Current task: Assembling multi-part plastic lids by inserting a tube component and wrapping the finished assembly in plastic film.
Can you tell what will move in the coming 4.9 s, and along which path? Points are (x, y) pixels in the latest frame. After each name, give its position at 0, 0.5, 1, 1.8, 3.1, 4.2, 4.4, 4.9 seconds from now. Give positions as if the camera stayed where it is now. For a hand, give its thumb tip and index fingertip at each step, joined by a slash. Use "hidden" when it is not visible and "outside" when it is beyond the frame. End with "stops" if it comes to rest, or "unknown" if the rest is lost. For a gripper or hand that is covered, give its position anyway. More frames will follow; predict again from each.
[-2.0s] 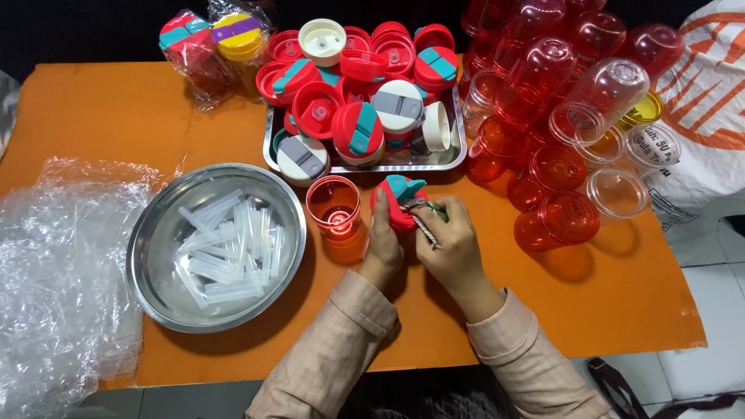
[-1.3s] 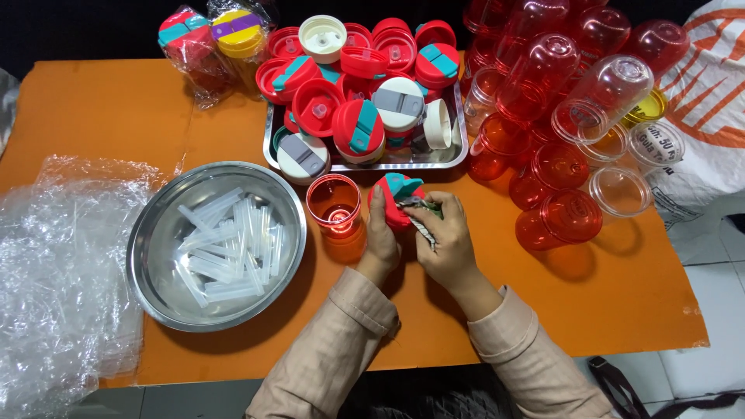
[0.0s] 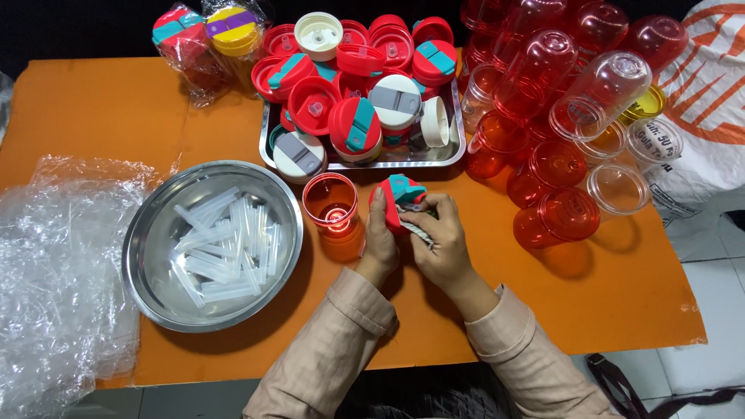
red lid with teal flip tab: (397, 201) (409, 201) (413, 203) (408, 205) (415, 206) (407, 200) (410, 201) (414, 203)
green and white patterned cloth: (417, 222) (438, 223) (463, 214) (439, 212) (455, 209) (450, 232) (445, 228) (444, 237)
left hand: (377, 189)/(400, 185) (404, 190)/(412, 182) (429, 212)/(410, 179) (426, 209)/(403, 183) (432, 214)/(407, 185) (392, 183)/(405, 181) (418, 198)/(416, 186) (426, 202)/(429, 191)
right hand: (417, 227)/(402, 219) (439, 215)/(424, 208) (458, 200)/(457, 192) (428, 195)/(432, 191) (444, 182)/(453, 189) (413, 228)/(420, 206) (416, 224)/(425, 208) (420, 217)/(419, 205)

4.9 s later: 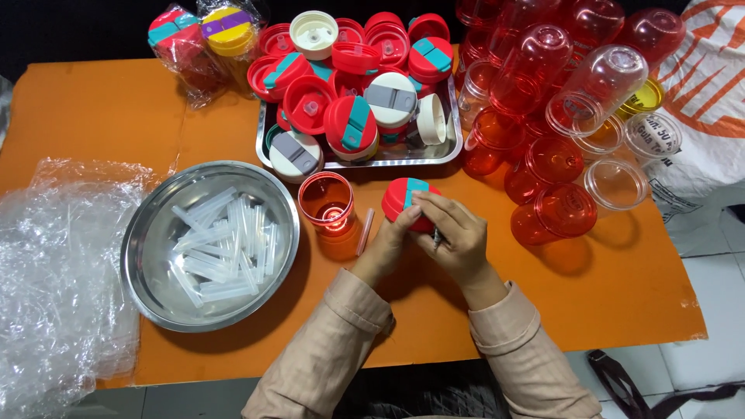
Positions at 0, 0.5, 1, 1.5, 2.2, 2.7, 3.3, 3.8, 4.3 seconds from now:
red lid with teal flip tab: (409, 203) (407, 204) (404, 198) (394, 196) (408, 207) (394, 196) (398, 192) (407, 193) (404, 198)
green and white patterned cloth: (436, 236) (433, 236) (447, 214) (406, 231) (401, 227) (413, 229) (409, 225) (423, 231) (427, 233)
left hand: (419, 201)/(424, 191) (418, 202)/(422, 197) (393, 201)/(411, 188) (367, 190)/(394, 175) (370, 192)/(416, 183) (365, 196)/(404, 177) (377, 198)/(397, 178) (379, 204)/(401, 174) (369, 193)/(405, 175)
right hand: (413, 216)/(412, 205) (408, 219)/(414, 209) (442, 202)/(451, 188) (412, 224)/(394, 209) (400, 228)/(382, 209) (413, 221)/(402, 202) (417, 229)/(401, 210) (427, 221)/(422, 199) (427, 221)/(427, 196)

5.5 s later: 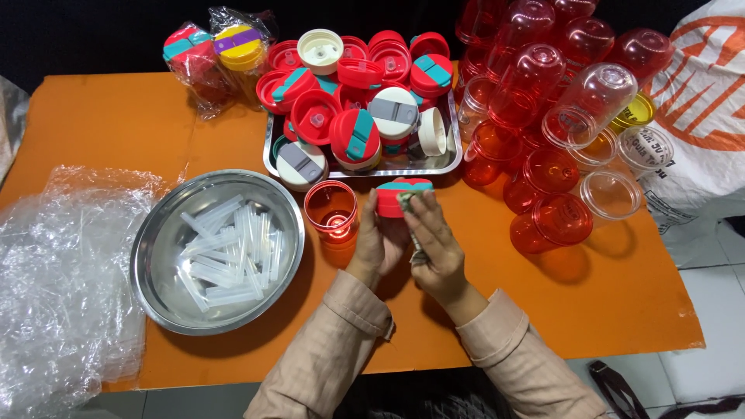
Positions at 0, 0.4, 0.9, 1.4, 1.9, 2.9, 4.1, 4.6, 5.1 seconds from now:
red lid with teal flip tab: (403, 197) (405, 196) (412, 201) (409, 207) (412, 214) (407, 211) (401, 210) (399, 209) (415, 224)
green and white patterned cloth: (414, 233) (423, 230) (418, 235) (426, 230) (433, 234) (425, 220) (421, 226) (421, 227) (431, 227)
left hand: (373, 187)/(405, 183) (375, 194)/(409, 183) (398, 213)/(408, 189) (403, 224)/(400, 178) (395, 215)/(419, 180) (376, 202)/(408, 189) (376, 200)/(404, 183) (368, 206)/(398, 187) (376, 205)/(425, 204)
right hand: (423, 232)/(403, 214) (428, 234)/(418, 212) (422, 246)/(407, 219) (435, 228)/(415, 210) (445, 220)/(429, 198) (420, 217)/(417, 203) (415, 226)/(411, 224) (415, 226)/(410, 223) (428, 222)/(408, 219)

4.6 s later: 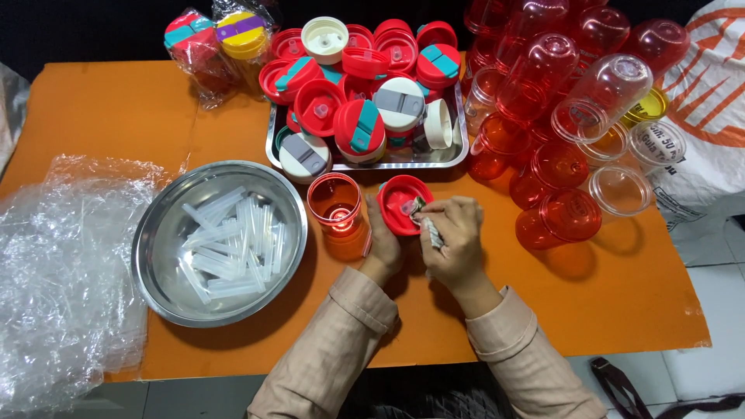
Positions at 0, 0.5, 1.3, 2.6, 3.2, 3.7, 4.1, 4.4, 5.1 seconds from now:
red lid with teal flip tab: (405, 205) (421, 220) (414, 211) (421, 213) (402, 201) (405, 206) (405, 203) (410, 207) (423, 223)
green and white patterned cloth: (427, 223) (438, 224) (435, 224) (411, 239) (427, 231) (419, 232) (423, 222) (441, 244) (452, 223)
left hand: (373, 201)/(404, 182) (382, 200)/(431, 199) (366, 195)/(424, 199) (386, 187)/(424, 218) (358, 182)/(403, 196) (377, 189)/(406, 188) (373, 190)/(397, 185) (383, 193)/(408, 188) (396, 189)/(436, 215)
right hand: (421, 223)/(417, 220) (436, 219)/(414, 215) (432, 217)/(429, 209) (396, 238)/(402, 211) (414, 222)/(411, 216) (408, 230)/(415, 230) (424, 217)/(424, 227) (428, 223)/(427, 212) (438, 212)/(443, 205)

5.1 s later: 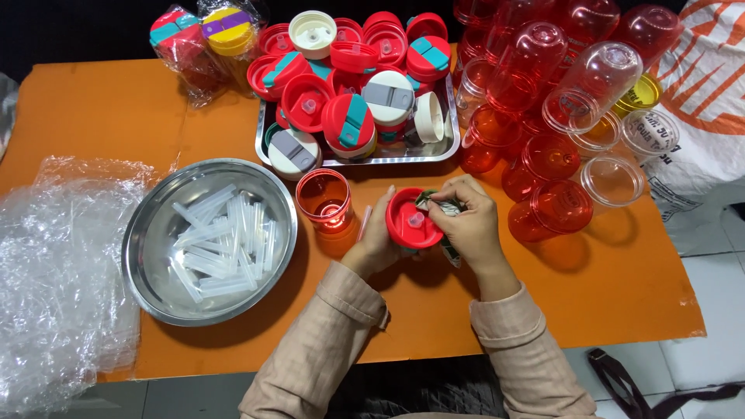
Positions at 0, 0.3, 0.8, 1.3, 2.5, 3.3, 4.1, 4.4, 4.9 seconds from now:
red lid with teal flip tab: (414, 218) (417, 244) (410, 211) (398, 202) (369, 218) (375, 213) (393, 204) (395, 207) (397, 211)
green and white patterned cloth: (443, 216) (432, 220) (440, 208) (417, 229) (435, 200) (467, 226) stops
translucent plastic straw: (364, 225) (364, 225) hidden hidden hidden hidden (421, 210) stops
left hand: (387, 183)/(428, 209) (409, 208)/(430, 243) (382, 178)/(410, 195) (366, 175)/(388, 199) (349, 201)/(383, 184) (335, 214)/(362, 194) (357, 198)/(386, 188) (359, 205)/(386, 194) (361, 205)/(390, 197)
right hand: (429, 205)/(433, 198) (417, 220)/(418, 214) (433, 206)/(429, 200) (408, 220)/(412, 221) (453, 209)/(433, 200) (403, 227)/(389, 216) (412, 209)/(417, 206) (413, 208)/(415, 209) (419, 206)/(418, 211)

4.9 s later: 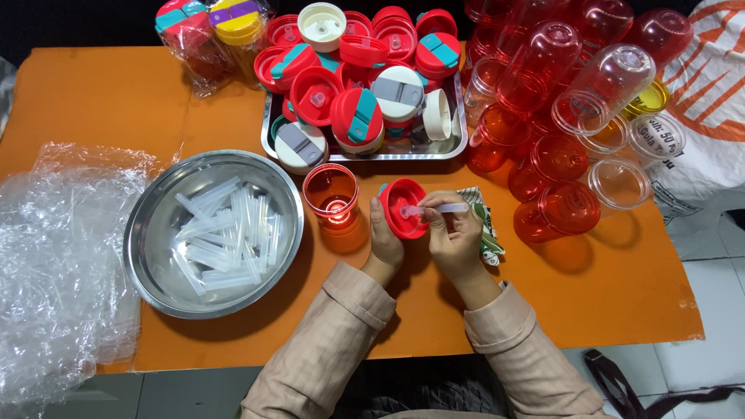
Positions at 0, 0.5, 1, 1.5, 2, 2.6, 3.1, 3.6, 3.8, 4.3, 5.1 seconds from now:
red lid with teal flip tab: (404, 208) (406, 210) (407, 209) (407, 206) (426, 198) (447, 196) (455, 200) (464, 202) (435, 193) (395, 189) (394, 196)
translucent plastic straw: (438, 209) (438, 208) (437, 207) (399, 184) (427, 180) (439, 173) (429, 175) (420, 192) (397, 194) (388, 209) (375, 232)
transparent red cup: (335, 207) (335, 207) (335, 207) (335, 207) (335, 207) (336, 197) (372, 198) (393, 201) (391, 201) (388, 211) (384, 239)
left hand: (368, 201)/(398, 194) (374, 203)/(404, 193) (373, 194)/(405, 193) (391, 178)/(425, 196) (371, 176)/(437, 190) (373, 193)/(335, 172) (400, 216)/(344, 162) (415, 232)/(375, 170) (415, 228)/(382, 175) (412, 221)/(388, 171) (371, 216)/(406, 217)
right hand: (430, 204)/(428, 209) (429, 203)/(429, 207) (425, 204)/(427, 203) (410, 223)/(434, 171) (406, 230)/(451, 165) (417, 219)/(486, 172) (429, 216)/(484, 178) (435, 228)/(490, 184) (408, 219)/(442, 163) (379, 214)/(379, 176) (405, 218)/(388, 183)

